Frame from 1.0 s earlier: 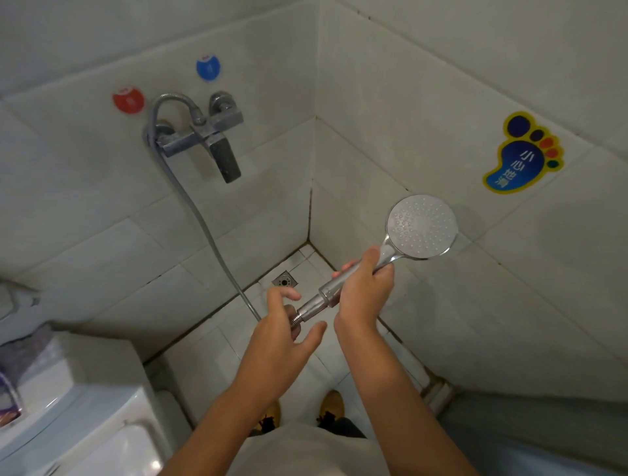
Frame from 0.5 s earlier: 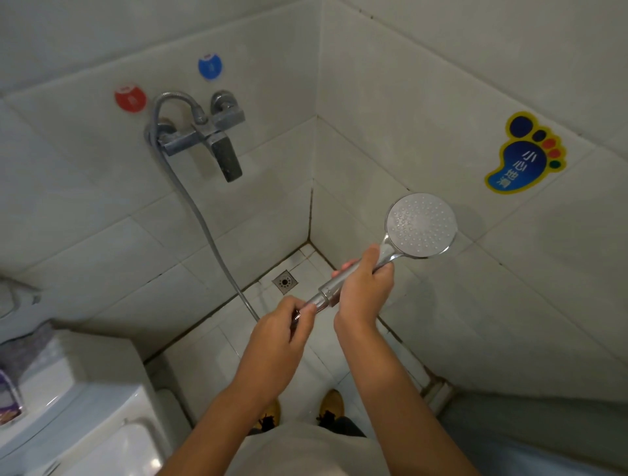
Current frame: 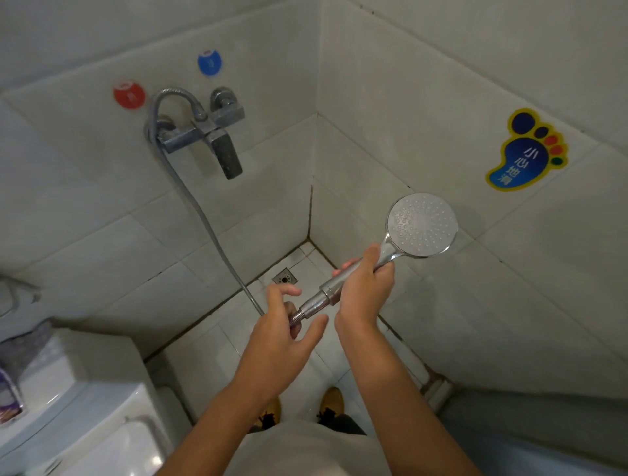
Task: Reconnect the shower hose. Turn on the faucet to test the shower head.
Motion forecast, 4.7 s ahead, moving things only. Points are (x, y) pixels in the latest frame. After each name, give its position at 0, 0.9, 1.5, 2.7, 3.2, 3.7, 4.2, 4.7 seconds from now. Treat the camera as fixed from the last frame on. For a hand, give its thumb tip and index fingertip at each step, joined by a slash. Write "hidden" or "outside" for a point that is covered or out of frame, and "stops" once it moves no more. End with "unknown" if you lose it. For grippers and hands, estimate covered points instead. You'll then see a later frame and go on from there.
chrome handheld shower head: (404, 240) (397, 229) (391, 215) (369, 187) (361, 189) (362, 191) (368, 200) (361, 197)
flexible metal shower hose: (220, 253) (226, 253) (242, 255) (225, 257) (224, 256) (230, 258) (232, 258) (225, 261)
left hand: (322, 314)/(308, 294) (317, 301)/(331, 329) (356, 303)/(375, 333) (222, 173)/(218, 187) (226, 171)/(223, 187) stops
right hand: (375, 245)/(361, 252) (363, 239)/(353, 245) (364, 233)/(370, 246) (350, 220)/(347, 233) (344, 219)/(341, 229) (346, 219)/(342, 229) (349, 230)/(348, 235) (342, 223)/(343, 225)

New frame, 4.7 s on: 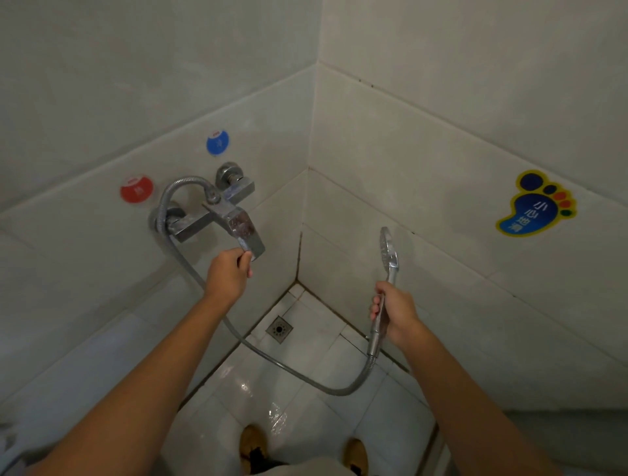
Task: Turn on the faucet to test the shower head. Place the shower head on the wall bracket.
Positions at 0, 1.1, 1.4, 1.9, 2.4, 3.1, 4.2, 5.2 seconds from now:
chrome handheld shower head: (391, 261) (394, 264) (398, 264) (366, 257) (319, 261) outside hidden hidden
flexible metal shower hose: (257, 351) (255, 352) (258, 349) (245, 331) (276, 358) (342, 240) hidden hidden
left hand: (248, 253)/(251, 272) (244, 252)/(243, 268) (239, 255)/(235, 267) (303, 320)/(310, 327) (356, 324)/(358, 311) (303, 48)/(324, 68) unknown
right hand: (374, 289)/(378, 293) (376, 290)/(380, 297) (382, 292)/(386, 299) (364, 291)/(361, 297) (332, 289)/(327, 293) (275, 27)/(264, 10) unknown

